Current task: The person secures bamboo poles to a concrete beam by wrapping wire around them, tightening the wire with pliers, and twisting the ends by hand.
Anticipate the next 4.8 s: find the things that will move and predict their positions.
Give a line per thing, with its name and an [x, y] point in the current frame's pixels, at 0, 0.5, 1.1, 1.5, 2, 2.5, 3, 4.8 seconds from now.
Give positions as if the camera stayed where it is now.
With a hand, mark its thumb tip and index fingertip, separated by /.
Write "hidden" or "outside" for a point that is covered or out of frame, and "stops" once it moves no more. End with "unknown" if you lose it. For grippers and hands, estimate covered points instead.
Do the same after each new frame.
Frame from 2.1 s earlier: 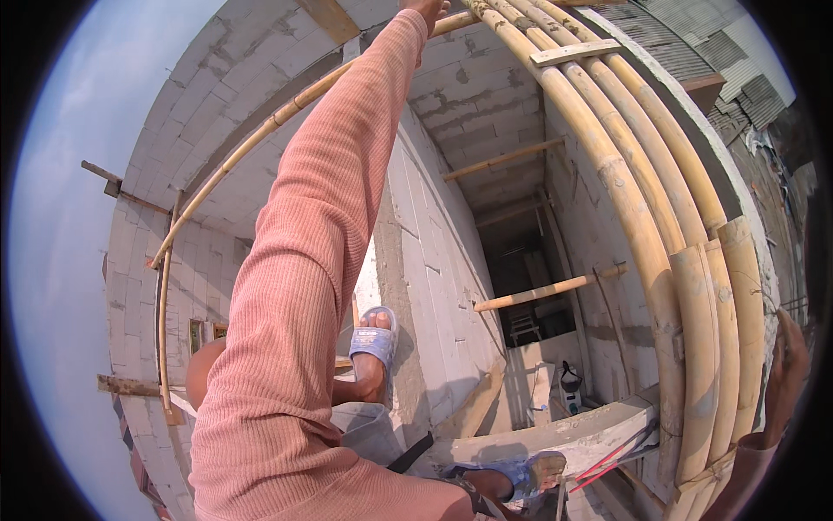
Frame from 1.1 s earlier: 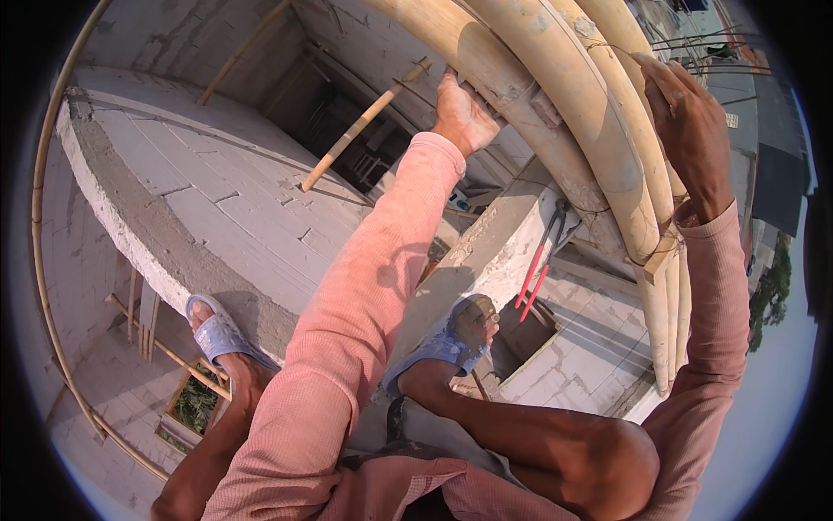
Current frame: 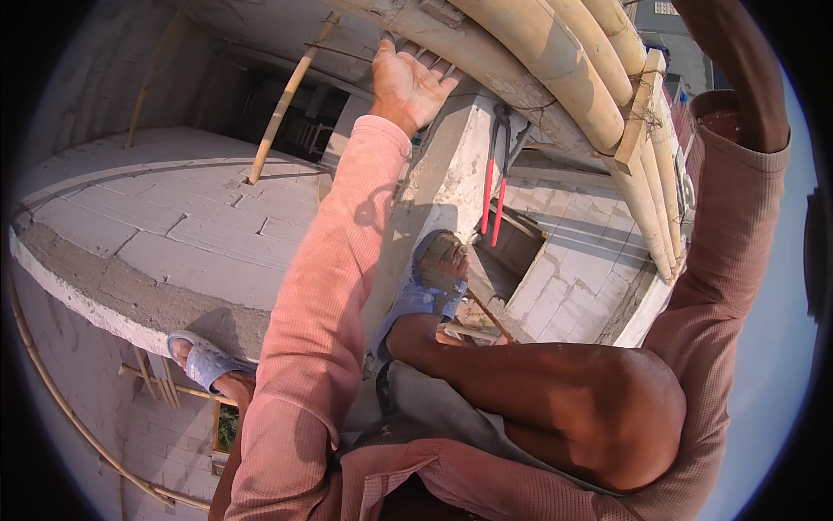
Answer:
left hand: [385, 36]/[427, 33] [432, 38]/[470, 44] [574, 98]/[567, 87] [567, 104]/[573, 57] [534, 111]/[570, 65] [551, 104]/[568, 68] [558, 83]/[571, 71] [239, 183]/[247, 178]
right hand: outside [707, 132]/[705, 116] [523, 194]/[520, 184] [530, 148]/[527, 141] [538, 155]/[533, 149] [550, 190]/[542, 184] [535, 211]/[524, 206] unknown

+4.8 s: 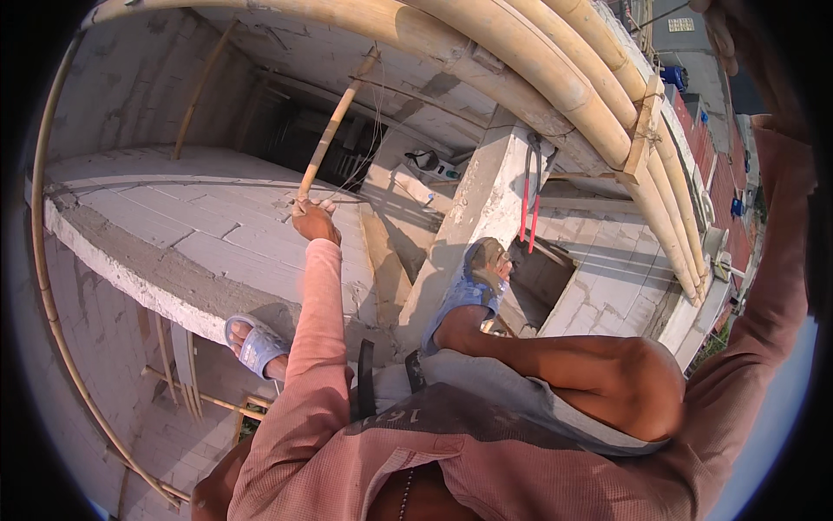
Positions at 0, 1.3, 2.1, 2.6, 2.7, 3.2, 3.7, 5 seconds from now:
thin metal tie wire: [354, 169] [412, 134] [392, 156] [404, 166] [409, 165] [447, 180] [433, 175] [463, 147]
left hand: [300, 197]/[307, 194] [414, 149]/[421, 157] [250, 177]/[253, 194] [298, 161]/[297, 155] [306, 158]/[305, 157] [371, 169]/[372, 161] [344, 166]/[356, 163] [451, 167]/[465, 179]

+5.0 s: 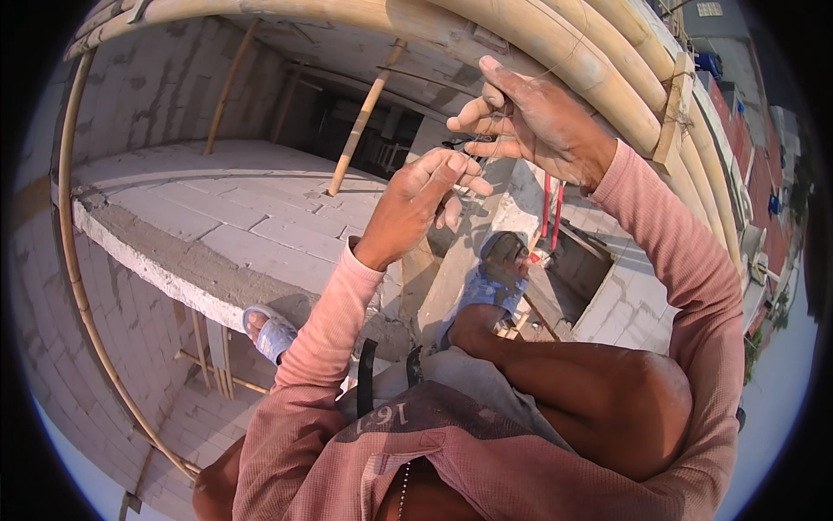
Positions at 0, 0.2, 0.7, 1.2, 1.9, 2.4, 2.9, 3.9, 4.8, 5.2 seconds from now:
thin metal tie wire: [471, 135] [477, 135] [483, 123] [483, 122] [515, 117] [526, 115] [492, 93] [448, 142] [463, 175] [476, 181]
left hand: [458, 158]/[478, 170] [459, 167]/[455, 173] [431, 154]/[443, 173] [428, 159]/[434, 162] [459, 175]/[465, 155] [486, 192]/[496, 182] [423, 165]/[426, 194] [403, 152]/[408, 183] [439, 163]/[438, 167] [455, 190]/[464, 187]
right hand: [486, 63]/[485, 106] [479, 69]/[487, 111] [505, 62]/[505, 92] [530, 65]/[520, 82] [589, 9]/[561, 27] [591, 12]/[563, 29] [618, 44]/[600, 62] [523, 139]/[474, 115] [488, 184]/[488, 179] [491, 161]/[510, 176]

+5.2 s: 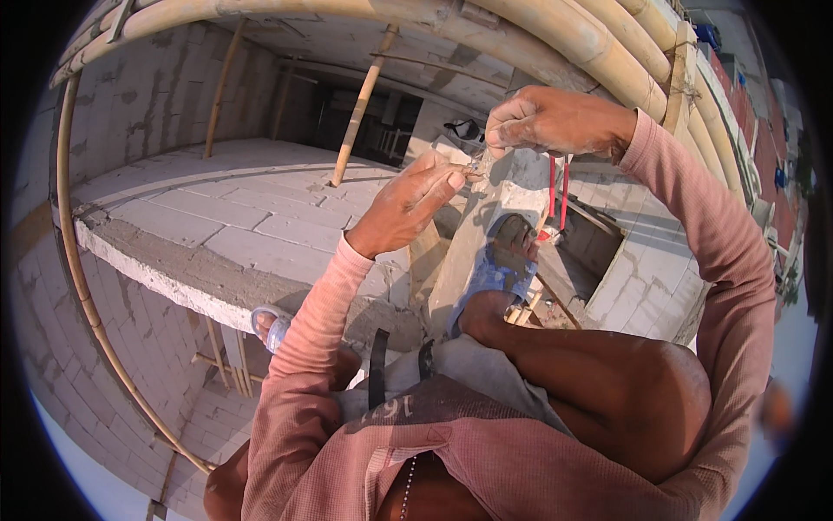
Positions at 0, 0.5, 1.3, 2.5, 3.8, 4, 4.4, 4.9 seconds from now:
thin metal tie wire: [476, 164] [460, 157] [468, 164] [458, 150] [465, 194] [472, 185] [485, 163] [461, 143]
left hand: [454, 175]/[465, 171] [446, 165]/[463, 181] [459, 176]/[467, 168] [454, 146]/[451, 136] [449, 176]/[450, 156] [463, 211]/[468, 190] [461, 180]/[465, 165] [322, 104]/[338, 116]
right hand: [491, 143]/[512, 156] [486, 160]/[462, 147] [479, 157]/[488, 184] [488, 179]/[481, 166] [475, 200]/[483, 215] [469, 171]/[486, 201] [504, 149]/[499, 179] [542, 233]/[534, 216]

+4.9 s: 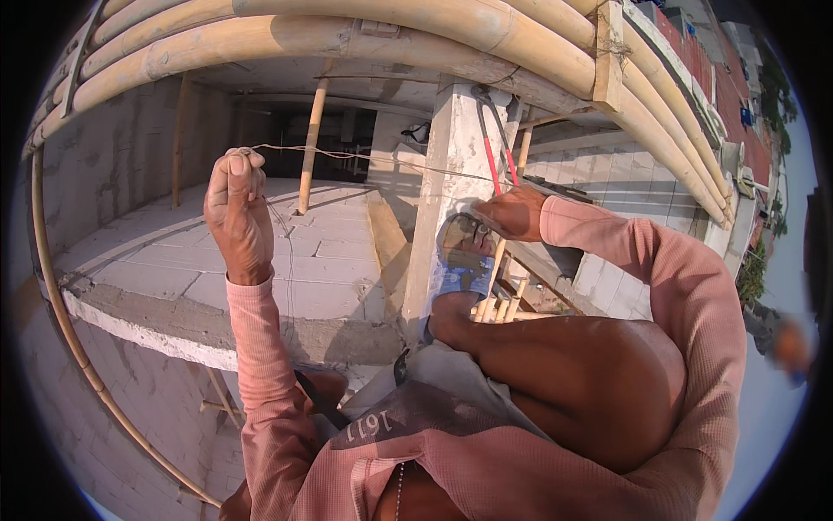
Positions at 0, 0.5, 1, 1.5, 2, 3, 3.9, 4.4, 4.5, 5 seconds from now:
thin metal tie wire: [380, 159] [353, 160] [310, 162] [315, 260] [366, 228] [395, 229] [376, 218] [374, 173] [375, 175] [399, 196]
left hand: [236, 160]/[254, 165] [164, 227]/[159, 251] [266, 237]/[255, 258] [316, 274]/[319, 260] [356, 228]/[346, 233] [364, 232]/[369, 217] [353, 218]/[356, 211] [329, 184]/[359, 171] [340, 185]/[363, 177] [393, 192]/[402, 208]
right hand: [490, 224]/[479, 209] [527, 182]/[546, 183] [369, 245]/[341, 221] [360, 270]/[371, 258] [413, 249]/[382, 238] [424, 254]/[422, 254] [424, 251]/[417, 235] [424, 165]/[425, 178] [417, 162]/[425, 185] [423, 204]/[422, 196]

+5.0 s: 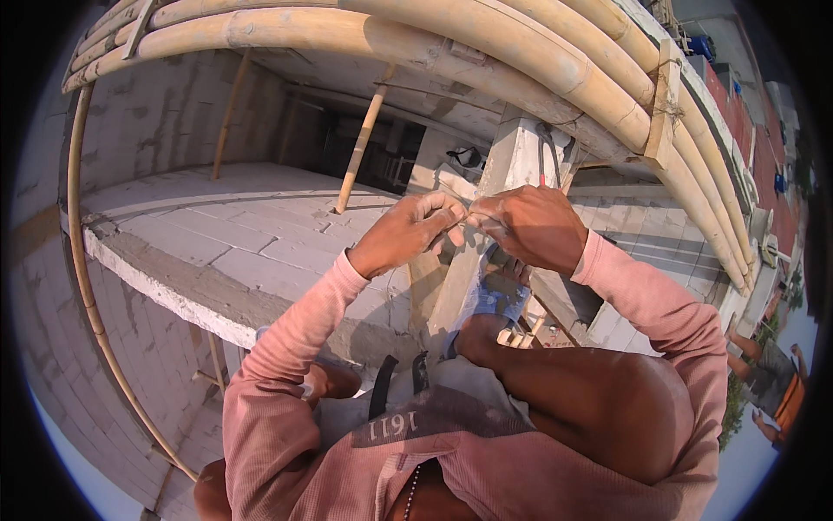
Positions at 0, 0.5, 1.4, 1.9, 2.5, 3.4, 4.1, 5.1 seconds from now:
thin metal tie wire: [466, 214] [467, 229] [475, 195] [468, 196] [477, 200] [479, 155] [481, 189] [479, 205]
left hand: [462, 209]/[465, 226] [465, 237]/[470, 246] [468, 215]/[471, 205] [451, 198]/[459, 196] [473, 212]/[474, 215] [461, 152]/[487, 162] [469, 193]/[455, 196] [457, 196]/[450, 181]
right hand: [487, 226]/[486, 219] [490, 249]/[483, 228] [493, 183]/[499, 192] [488, 217]/[484, 213] [499, 213]/[497, 204] [498, 162]/[497, 165] [508, 184]/[506, 162] [513, 226]/[492, 210]

